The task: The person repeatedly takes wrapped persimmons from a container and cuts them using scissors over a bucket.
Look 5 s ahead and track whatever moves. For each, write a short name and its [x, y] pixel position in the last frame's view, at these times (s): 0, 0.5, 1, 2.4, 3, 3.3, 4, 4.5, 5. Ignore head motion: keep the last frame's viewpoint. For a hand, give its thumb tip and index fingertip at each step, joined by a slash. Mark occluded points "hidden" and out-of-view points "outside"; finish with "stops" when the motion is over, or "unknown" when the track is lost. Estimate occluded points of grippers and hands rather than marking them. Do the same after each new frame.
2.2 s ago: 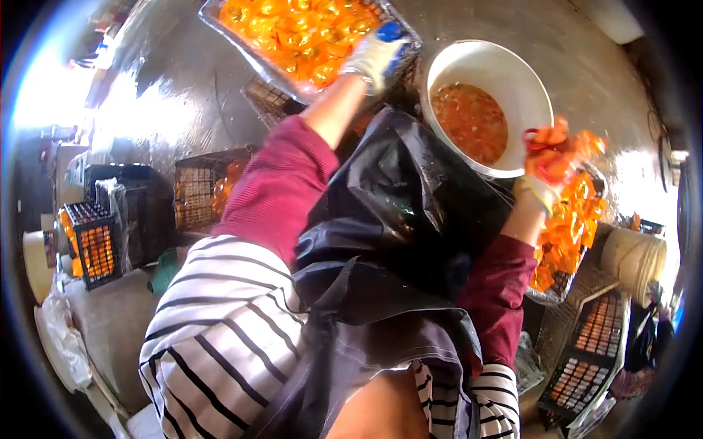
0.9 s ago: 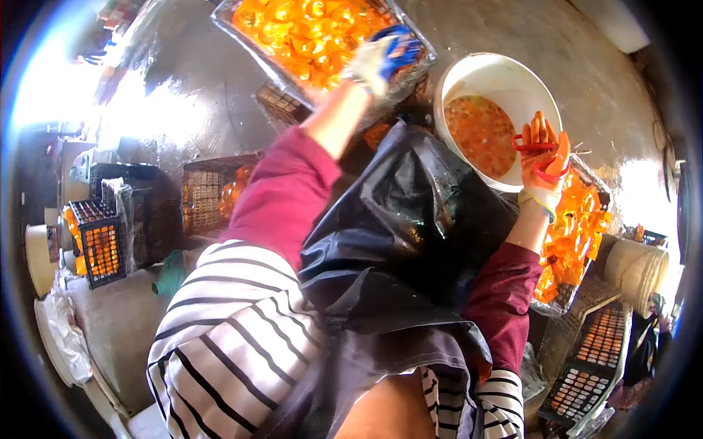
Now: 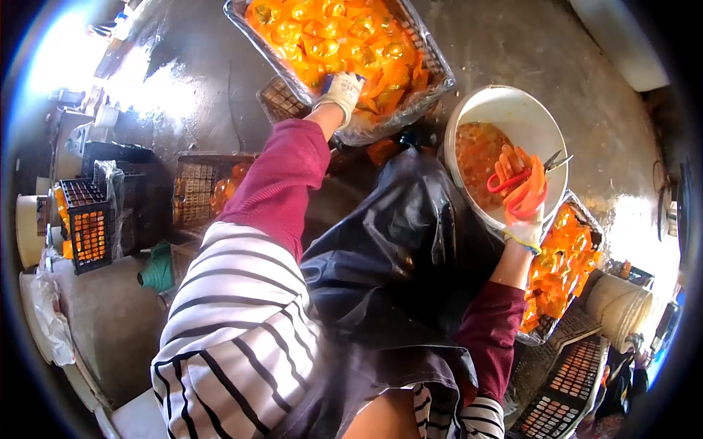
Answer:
red-handled scissors: [527, 176] [517, 181] [502, 179] [515, 187] [513, 188] [508, 178] [529, 180] [563, 212] [531, 182]
orange wrapped persimmon: hidden [388, 79] [511, 113] [515, 135] [529, 145] [525, 131] [548, 122] hidden hidden
left hand: [353, 91]/[357, 80] [380, 58]/[384, 54] [509, 90]/[517, 94] [509, 129]/[506, 132] [538, 159]/[532, 131] [530, 147]/[516, 119] [514, 105]/[518, 96] [371, 80]/[368, 49] [371, 59]/[372, 53]
right hand: [540, 164]/[523, 151] [520, 171]/[506, 157] [491, 168]/[489, 161] [510, 166]/[502, 165] [515, 165]/[499, 159] [503, 159]/[493, 152] [524, 168]/[516, 150] [587, 214]/[576, 177] [553, 172]/[535, 155]

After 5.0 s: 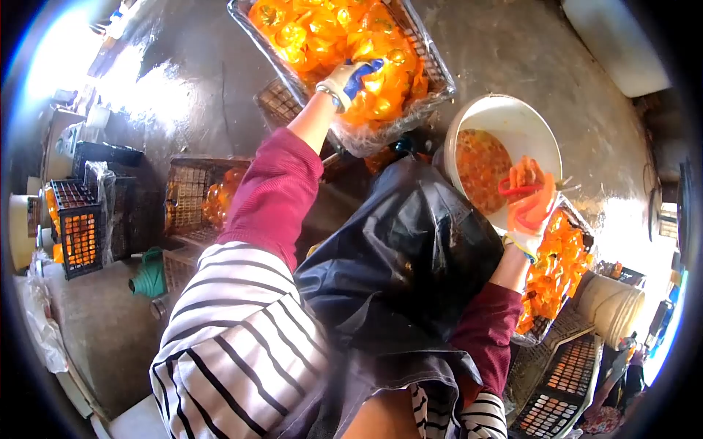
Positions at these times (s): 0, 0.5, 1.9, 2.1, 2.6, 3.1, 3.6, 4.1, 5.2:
red-handled scissors: [529, 189] [491, 176] [522, 188] [545, 201] [557, 292] [549, 299] [546, 312] [543, 293] [559, 314]
orange wrapped persimmon: [375, 77] [463, 71] [543, 132] [560, 152] [570, 254] [576, 270] [570, 268] [568, 276] [560, 292]
left hand: [375, 65]/[375, 59] [450, 53]/[460, 54] [526, 120]/[527, 115] [559, 126]/[561, 142] [587, 244]/[588, 250] [592, 261]/[590, 265] [582, 257]/[574, 258] [579, 266]/[568, 263] [569, 281]/[561, 276]
right hand: [551, 180]/[534, 163] [483, 169]/[481, 161] [528, 173]/[520, 158] [547, 204]/[549, 195] [556, 295]/[562, 294] [552, 295]/[546, 283] [547, 301]/[548, 295] [540, 291]/[536, 284] [560, 312]/[554, 302]

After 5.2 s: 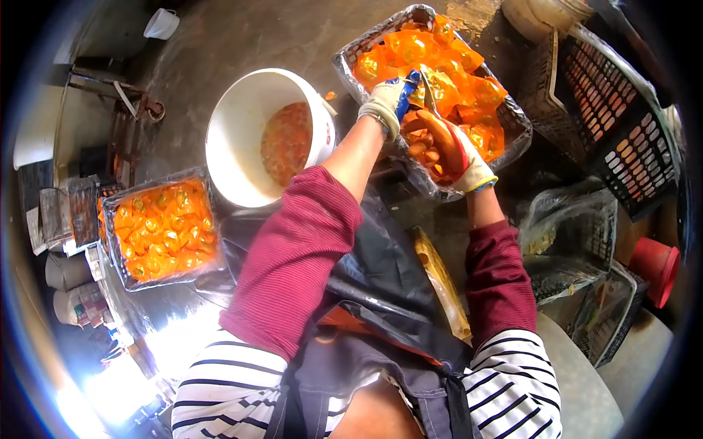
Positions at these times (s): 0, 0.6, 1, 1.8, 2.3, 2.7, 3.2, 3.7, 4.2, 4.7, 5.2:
red-handled scissors: [438, 119] [467, 144] [411, 142] [234, 155] [244, 155] [245, 166] [240, 165] [254, 148] [247, 150] [255, 143] [255, 143]
orange wrapped persimmon: [436, 92] [469, 101] hidden hidden hidden hidden hidden hidden hidden hidden hidden
orange wrapped persimmon: hidden hidden hidden hidden [171, 208] [203, 147] [197, 146] [204, 130] [207, 127] [224, 120] [201, 133]
left hand: [418, 77]/[416, 85] [410, 73]/[414, 80] [189, 159]/[191, 149] [182, 211]/[171, 212] [159, 213]/[159, 201] [179, 156]/[188, 139] [174, 153]/[184, 131] [207, 141]/[211, 137] [208, 140]/[219, 137] [224, 137]/[228, 132] [204, 143]/[207, 138]
right hand: [431, 118]/[415, 123] [459, 130]/[444, 114] [418, 104]/[383, 99] [221, 144]/[222, 148] [233, 154]/[233, 162] [236, 175]/[237, 171] [228, 173]/[230, 168] [245, 158]/[244, 149] [238, 156]/[239, 147] [242, 154]/[251, 142] [242, 155]/[252, 140]

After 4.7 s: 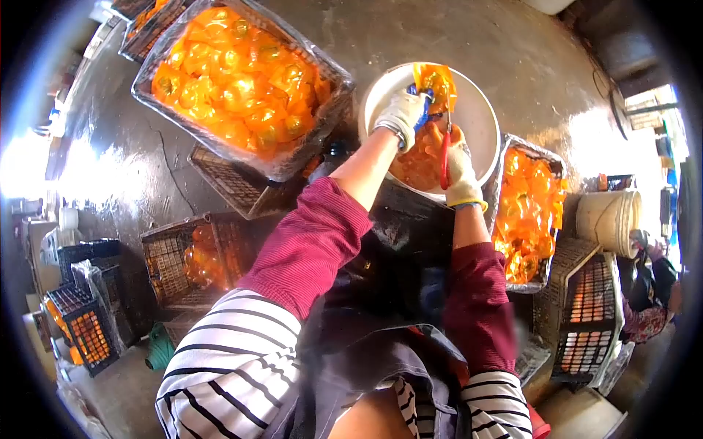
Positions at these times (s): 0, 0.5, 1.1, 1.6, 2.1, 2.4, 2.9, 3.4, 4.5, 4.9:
red-handled scissors: [447, 137] [443, 135] [450, 138] [449, 136] [455, 142] [460, 145] [485, 148] [486, 154] [440, 151] [444, 143]
orange wrapped persimmon: [435, 87] [422, 74] [442, 96] [443, 94] [446, 97] [449, 102] [489, 104] hidden hidden hidden
orange wrapped persimmon: hidden hidden hidden hidden hidden hidden hidden [303, 129] [424, 97] [433, 99]
left hand: [422, 96]/[421, 94] [417, 84]/[416, 81] [428, 103]/[422, 99] [435, 90]/[434, 90] [434, 94]/[431, 97] [440, 113]/[433, 111] [404, 86]/[399, 75] [314, 141]/[301, 120] [413, 76]/[416, 78] [427, 111]/[422, 105]
right hand: [433, 131]/[438, 128] [431, 132]/[436, 126] [440, 135]/[440, 126] [436, 127]/[431, 132] [445, 136]/[439, 132] [451, 140]/[451, 135] [484, 137]/[472, 131] [514, 143]/[487, 124] [428, 143]/[424, 145] [433, 144]/[437, 132]

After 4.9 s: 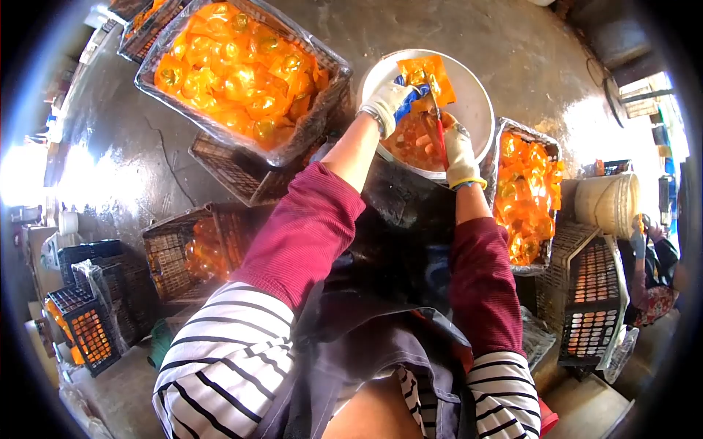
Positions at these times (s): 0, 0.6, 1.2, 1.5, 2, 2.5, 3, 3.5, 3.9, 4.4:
red-handled scissors: [439, 123] [443, 125] [449, 132] [451, 134] [457, 135] [482, 130] [458, 121] [425, 125] [433, 121] [440, 124]
orange wrapped persimmon: [427, 81] [432, 85] [450, 86] [453, 87] [466, 82] hidden hidden hidden hidden hidden
orange wrapped persimmon: hidden hidden hidden hidden hidden hidden [268, 83] [404, 67] [420, 76] [434, 79]
left hand: [421, 92]/[417, 87] [417, 78]/[418, 83] [447, 92]/[443, 83] [456, 97]/[445, 75] [372, 60]/[368, 53] [257, 80]/[237, 63] [256, 68]/[258, 63] [392, 48]/[402, 46] [412, 58]/[417, 55] [422, 85]/[421, 79]
right hand: [429, 124]/[432, 113] [429, 118]/[427, 118] [440, 115]/[433, 116] [434, 119]/[429, 121] [459, 112]/[442, 110] [499, 111]/[477, 97] [463, 110]/[447, 107] [410, 125]/[406, 116] [421, 115]/[417, 113] [425, 115]/[427, 111]

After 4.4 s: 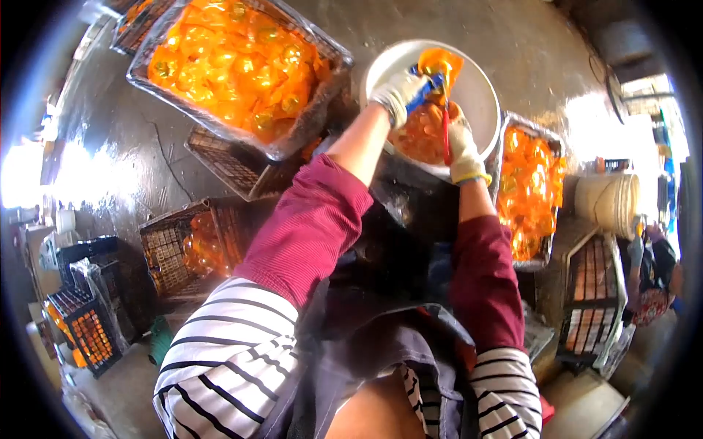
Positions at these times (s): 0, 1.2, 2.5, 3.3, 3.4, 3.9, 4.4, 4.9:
red-handled scissors: [446, 119] [455, 122] [470, 121] [438, 117] [437, 116] [441, 113] [451, 111] [453, 127]
orange wrapped persimmon: hidden hidden [258, 76] [424, 69] [424, 67] [436, 77] [435, 74] [452, 77]
left hand: [429, 78]/[427, 71] [448, 81]/[445, 78] [246, 69]/[244, 68] [410, 52]/[413, 54] [414, 50]/[420, 54] [427, 82]/[424, 77] [423, 63]/[430, 72] [471, 94]/[448, 76]
right hand: [432, 109]/[433, 105] [446, 108]/[439, 109] [492, 109]/[465, 92] [427, 113]/[419, 114] [428, 111]/[421, 114] [431, 113]/[430, 106] [442, 108]/[430, 110] [446, 110]/[435, 113]

